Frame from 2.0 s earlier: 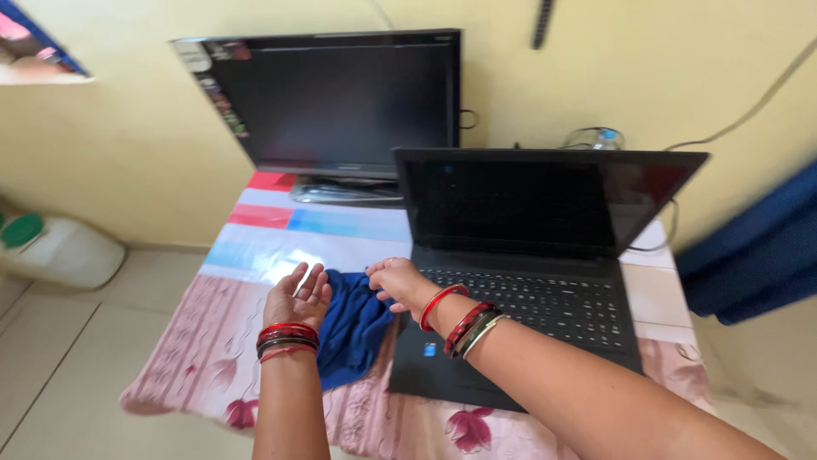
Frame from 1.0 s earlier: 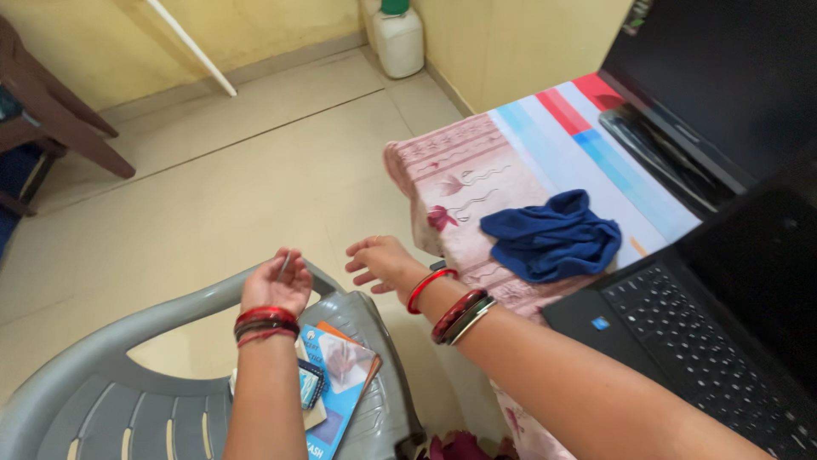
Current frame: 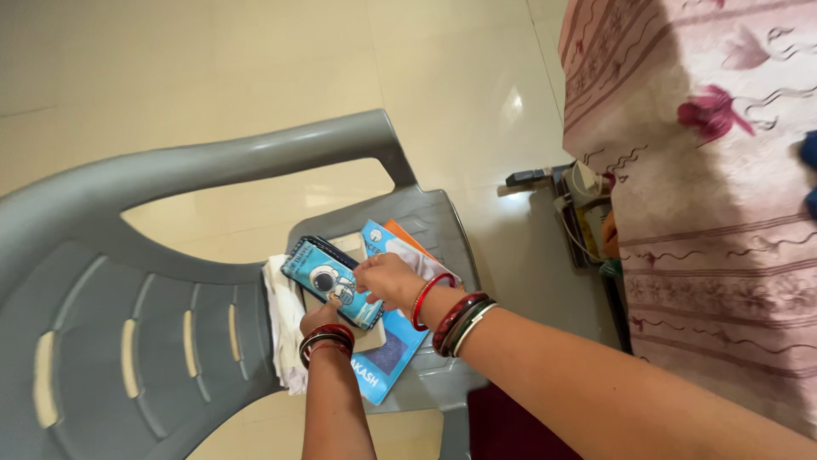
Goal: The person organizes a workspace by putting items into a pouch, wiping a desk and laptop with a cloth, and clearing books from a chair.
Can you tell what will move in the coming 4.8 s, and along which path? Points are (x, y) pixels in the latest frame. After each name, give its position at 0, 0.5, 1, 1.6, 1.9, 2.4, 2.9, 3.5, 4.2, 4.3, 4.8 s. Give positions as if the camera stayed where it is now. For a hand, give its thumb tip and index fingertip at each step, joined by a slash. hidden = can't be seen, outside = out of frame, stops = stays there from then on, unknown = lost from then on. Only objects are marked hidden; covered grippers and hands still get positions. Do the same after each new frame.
blue astronaut zipper pouch: (332, 282) (328, 286) (352, 243) outside outside outside outside outside outside outside outside
left hand: (340, 297)/(337, 308) (340, 294)/(334, 312) (343, 268)/(354, 251) outside outside outside outside outside outside outside outside
right hand: (357, 276)/(355, 278) (361, 274)/(356, 271) (417, 215)/(417, 193) outside outside outside outside outside outside outside outside

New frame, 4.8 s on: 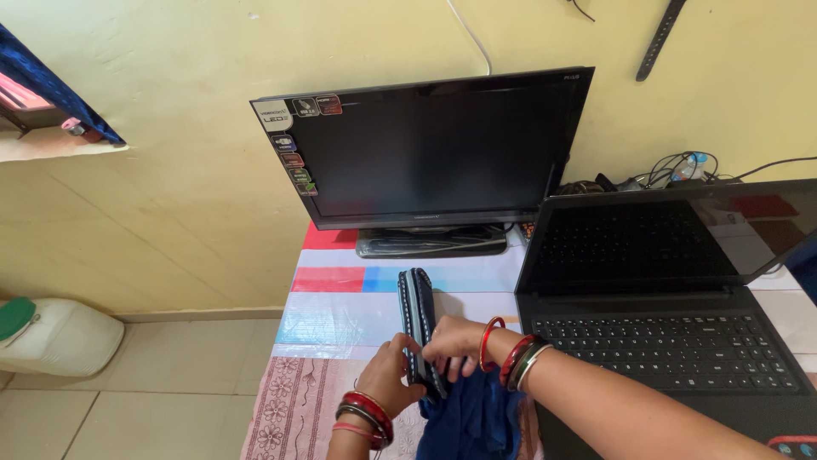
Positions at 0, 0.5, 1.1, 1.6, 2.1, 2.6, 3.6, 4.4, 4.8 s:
blue astronaut zipper pouch: (421, 332) (429, 327) (438, 349) (438, 357) (439, 357) (439, 365) (438, 373) (437, 356) (441, 351)
left hand: (420, 393)/(411, 353) (407, 344)/(408, 324) (417, 273)/(410, 281) (400, 288)/(408, 290) (412, 288)/(408, 300) (403, 307)/(411, 308) (401, 313)/(397, 327) (409, 287)/(413, 285) (420, 282)/(419, 280)
right hand: (426, 357)/(434, 364) (438, 328)/(435, 342) (438, 319)/(442, 316) (436, 313)/(432, 312) (429, 310)/(427, 285) (424, 312)/(419, 289) (422, 324)/(412, 308) (430, 302)/(430, 293) (430, 294)/(424, 287)

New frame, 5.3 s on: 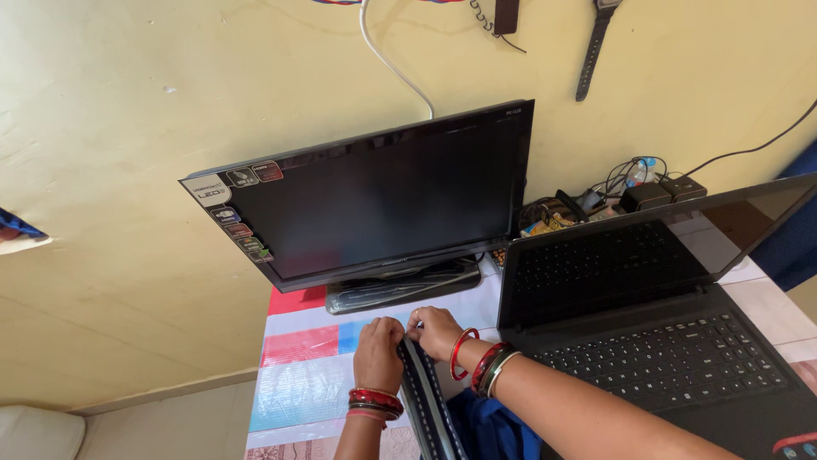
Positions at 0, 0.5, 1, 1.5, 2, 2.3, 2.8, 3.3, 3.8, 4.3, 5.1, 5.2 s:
blue astronaut zipper pouch: (426, 404) (422, 398) (427, 399) (429, 400) (420, 404) (420, 399) (417, 398) (412, 391) (422, 387) (420, 391) (412, 408) (409, 407)
left hand: (392, 336)/(395, 334) (410, 377)/(416, 372) (422, 378)/(420, 364) (423, 421)/(427, 416) outside/(415, 457) (421, 457)/outside outside outside outside/(425, 459) outside (372, 416)/(373, 393) (368, 414)/(369, 396)
right hand: (410, 333)/(413, 334) (421, 320)/(419, 326) (428, 373)/(422, 364) (433, 372)/(433, 366) (436, 409)/(430, 408) (423, 450)/(422, 440) (425, 439)/(427, 444) (429, 442)/(429, 445) outside/(417, 438) outside/(418, 441) (457, 458)/(445, 431) outside/(448, 432)

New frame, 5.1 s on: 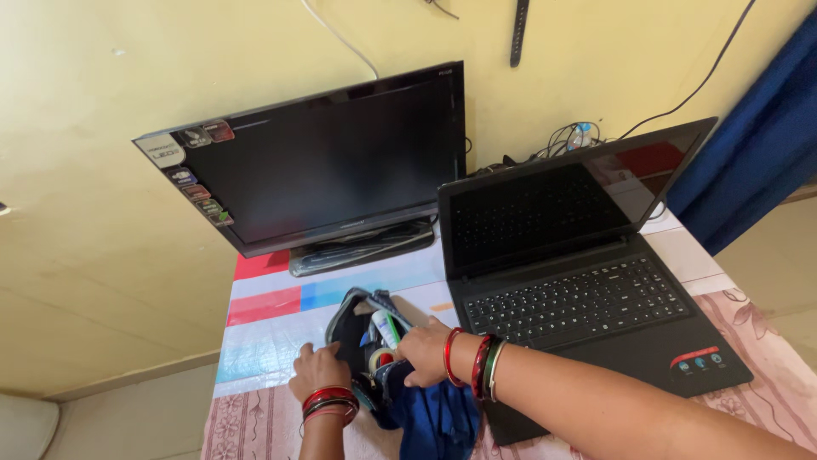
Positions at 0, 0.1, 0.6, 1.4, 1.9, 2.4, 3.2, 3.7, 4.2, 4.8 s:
blue cloth: (437, 415) (437, 415) (437, 415) (437, 415) (437, 415) (437, 415) (437, 415) (437, 415) (418, 354) (412, 349)
blue astronaut zipper pouch: (373, 351) (370, 352) (390, 349) (421, 361) (423, 359) (322, 355) (295, 367) stops
small silver and blue stapler: hidden hidden hidden (391, 282) (384, 284) (371, 283) (387, 272) (423, 290) (421, 299) (382, 299)
white glue stick: (384, 328) (384, 328) (384, 328) (384, 328) (384, 328) (317, 342) hidden hidden hidden hidden
left hand: (336, 360)/(338, 341) (333, 360)/(334, 345) (368, 337)/(363, 333) (380, 286)/(376, 283) (392, 300)/(381, 308) (288, 338)/(293, 318) (384, 289)/(376, 278) (408, 316)/(395, 312) (365, 334)/(354, 312) (376, 309)/(365, 295)
right hand: (410, 387)/(401, 367) (414, 389)/(404, 368) (425, 360)/(424, 367) (460, 390)/(452, 392) (446, 334)/(428, 319) (362, 362)/(354, 318) (412, 317)/(414, 307) (415, 286)/(409, 291) (413, 306)/(409, 298) (378, 313)/(368, 310)

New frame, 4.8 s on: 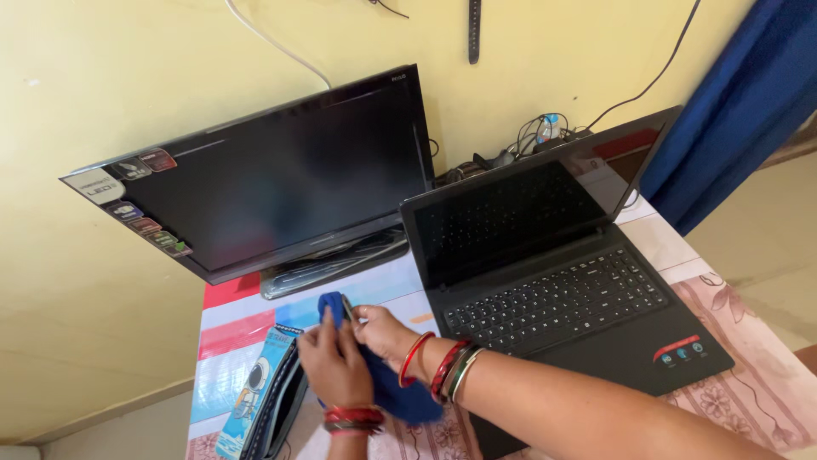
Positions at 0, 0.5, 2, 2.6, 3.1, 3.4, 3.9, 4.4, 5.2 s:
blue cloth: (380, 371) (359, 378) (352, 350) (355, 353) (339, 351) (357, 336) (364, 363) (386, 374) (387, 353)
small silver and blue stapler: (351, 314) (347, 335) (358, 331) (338, 331) (361, 312) (372, 311) (363, 298) (366, 285) (345, 281)
left hand: (346, 326)/(333, 312) (311, 316)/(310, 314) (333, 302)/(329, 300) (297, 290)/(310, 288) (290, 293)/(293, 289) (337, 277)/(329, 269) (342, 286)/(336, 286) (353, 326)/(350, 320) (374, 312)/(367, 299)
right hand: (350, 327)/(339, 325) (352, 334)/(335, 332) (359, 301)/(351, 319) (347, 294)/(339, 328) (357, 281)/(343, 299) (365, 272)/(347, 285) (365, 267)/(347, 279) (375, 251)/(338, 254) (363, 263)/(358, 302)

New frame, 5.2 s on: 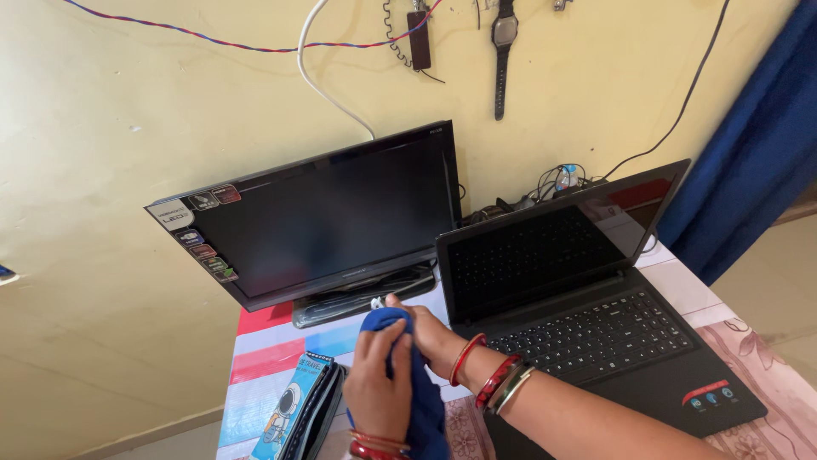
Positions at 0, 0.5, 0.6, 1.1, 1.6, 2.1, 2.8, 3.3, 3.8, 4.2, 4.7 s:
blue cloth: (411, 377) (419, 388) (421, 403) (398, 436) (388, 411) (388, 411) (370, 450) (448, 458) stops
blue astronaut zipper pouch: (297, 411) (297, 411) (297, 411) (297, 411) (297, 411) (297, 411) (319, 345) (348, 373) (342, 356) (344, 370) (345, 362)
small silver and blue stapler: (379, 307) (379, 316) (380, 317) (384, 320) (388, 323) (396, 304) (380, 328) stops
white glue stick: hidden hidden hidden hidden hidden hidden hidden (359, 397) (363, 397) (366, 396) (336, 368)
left hand: (402, 337)/(395, 326) (402, 345)/(399, 339) (387, 338)/(386, 335) (356, 355)/(352, 368) (383, 339)/(380, 343) (398, 326)/(392, 325) (321, 413)/(306, 383) (326, 396)/(321, 383) (368, 387)/(366, 380) (388, 413)/(365, 419) (335, 370)/(328, 379)
right hand: (389, 296)/(383, 332) (387, 305)/(374, 331) (380, 312)/(370, 338) (371, 297)/(356, 331) (386, 331)/(380, 335) (414, 336)/(414, 331) (362, 425)/(345, 381) (397, 410)/(402, 405) (394, 385)/(391, 377) (393, 401)/(393, 386) (371, 418)/(362, 395)

